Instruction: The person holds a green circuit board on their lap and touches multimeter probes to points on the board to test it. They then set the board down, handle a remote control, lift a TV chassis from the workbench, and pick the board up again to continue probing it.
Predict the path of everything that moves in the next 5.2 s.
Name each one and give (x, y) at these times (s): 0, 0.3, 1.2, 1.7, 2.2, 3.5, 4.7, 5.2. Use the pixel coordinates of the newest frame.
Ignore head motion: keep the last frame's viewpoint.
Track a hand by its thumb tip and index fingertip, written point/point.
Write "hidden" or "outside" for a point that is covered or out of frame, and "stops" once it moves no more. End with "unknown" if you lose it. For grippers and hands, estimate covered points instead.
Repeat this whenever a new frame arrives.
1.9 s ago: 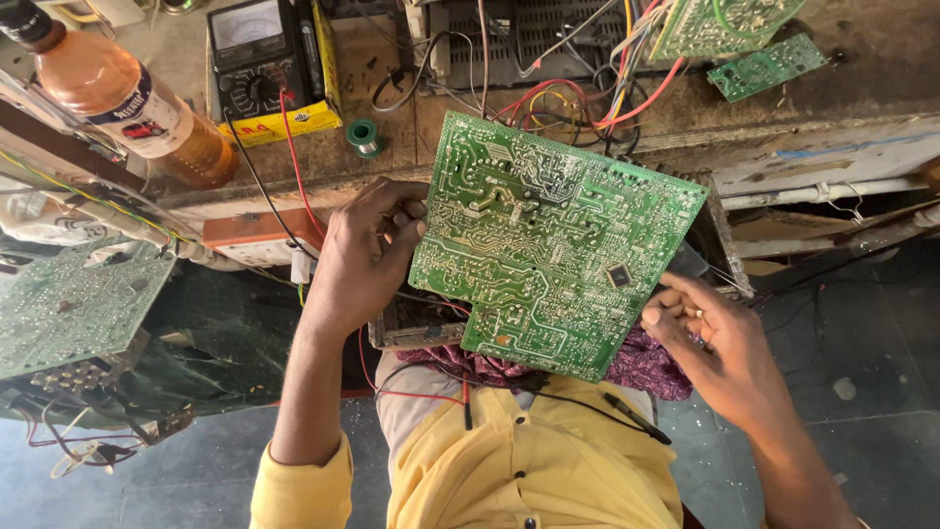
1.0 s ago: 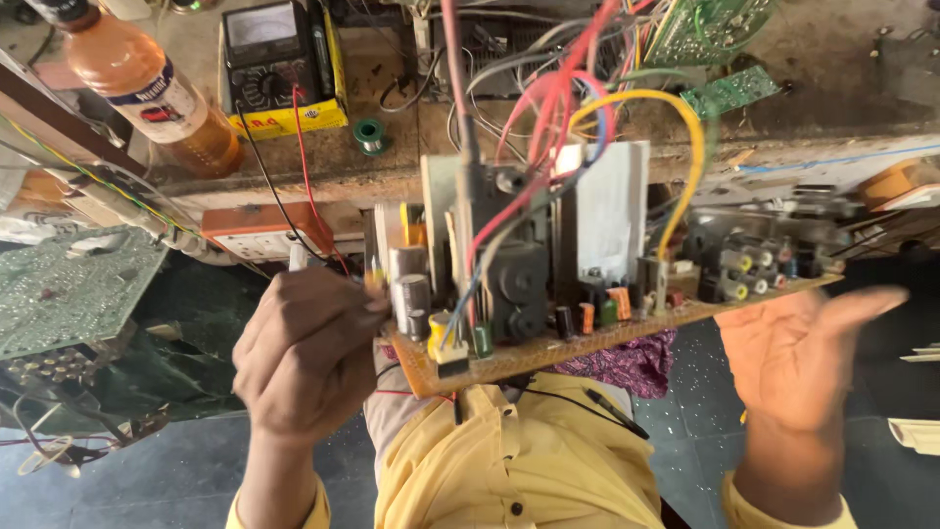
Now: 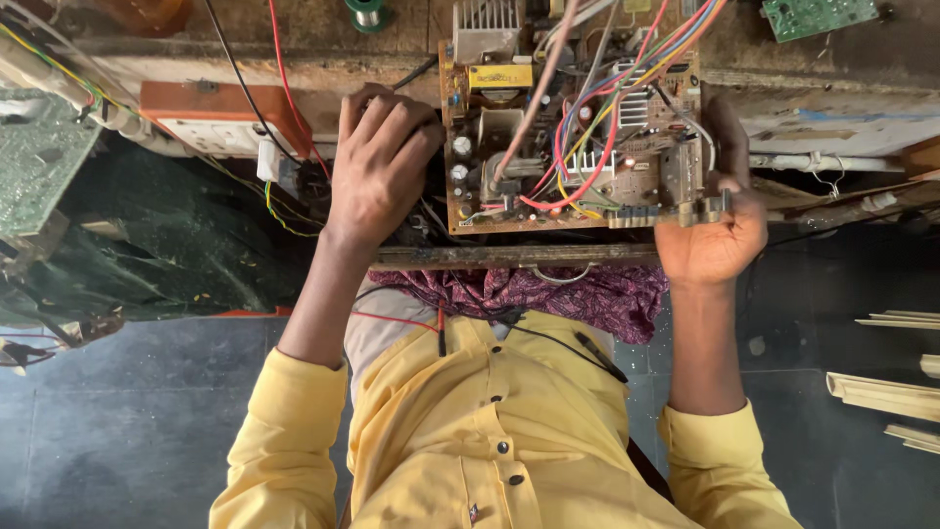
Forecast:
large green and brown circuit board: (573, 125) (580, 125) (547, 136) (544, 132) (538, 126) (542, 129) stops
left hand: (428, 151)/(434, 128) (427, 171)/(421, 159) (431, 250)/(411, 220) (436, 251)/(412, 225) (434, 252)/(412, 226) (430, 249)/(418, 223) (516, 259)/(535, 207) (517, 259)/(535, 210)
right hand: (739, 185)/(721, 104) (783, 182)/(739, 105) (774, 209)/(753, 102) (767, 205)/(746, 103) (758, 188)/(727, 101) (748, 165)/(715, 90) (728, 160)/(696, 96) (723, 163)/(692, 96)

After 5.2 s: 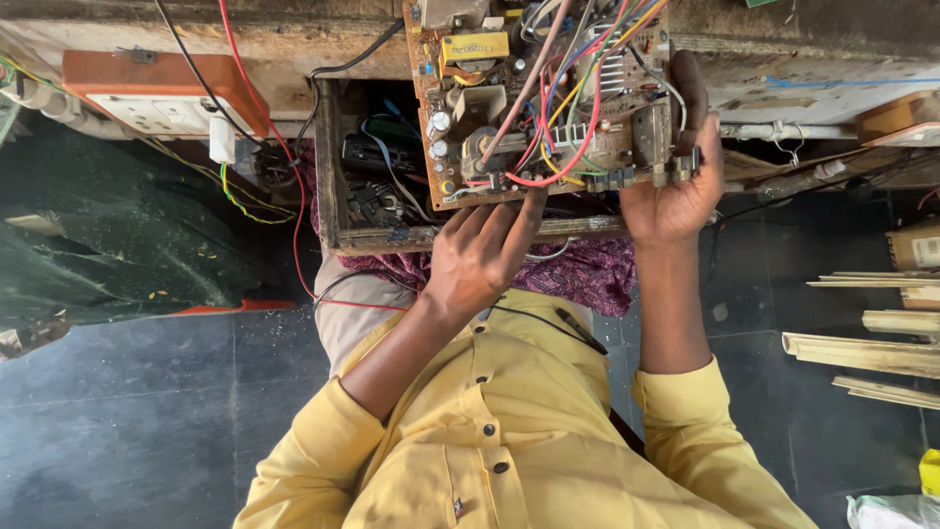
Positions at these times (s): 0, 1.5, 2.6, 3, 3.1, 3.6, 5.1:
large green and brown circuit board: (543, 97) (604, 241) (546, 150) (554, 162) stops
left hand: (517, 225)/(538, 174) (408, 261)/(385, 244) (508, 34)/(530, 15) (522, 52)/(543, 33) (523, 48)/(543, 33) (519, 50)/(540, 39) (528, 52)/(528, 40)
right hand: (718, 121)/(686, 56) (756, 205)/(770, 184) (671, 129)/(673, 113) (679, 140)/(680, 124) stops

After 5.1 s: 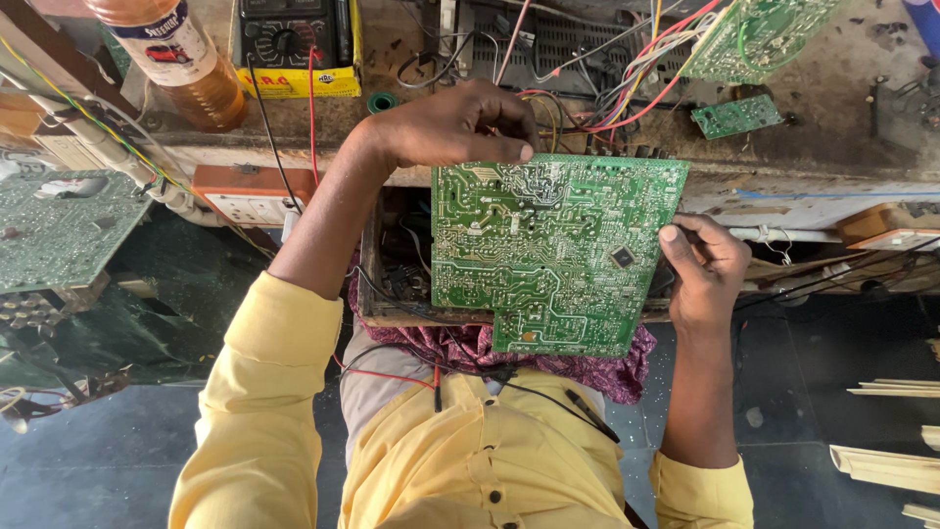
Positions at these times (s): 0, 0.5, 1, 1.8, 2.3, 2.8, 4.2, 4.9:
large green and brown circuit board: (552, 250) (552, 250) (552, 247) (552, 248) (553, 241) (565, 241) (516, 188) (516, 188)
left hand: (528, 159)/(530, 151) (530, 158)/(525, 154) (532, 159)/(534, 151) (530, 156)/(533, 146) (529, 147)/(532, 134) (427, 195)/(420, 179) (345, 229)/(343, 229) (416, 315)/(409, 309)
right hand: (666, 232)/(667, 217) (665, 232)/(665, 218) (665, 231)/(666, 217) (664, 231)/(664, 217) (664, 232)/(664, 221) (666, 242)/(666, 231) (768, 198)/(767, 195) (633, 285)/(630, 272)

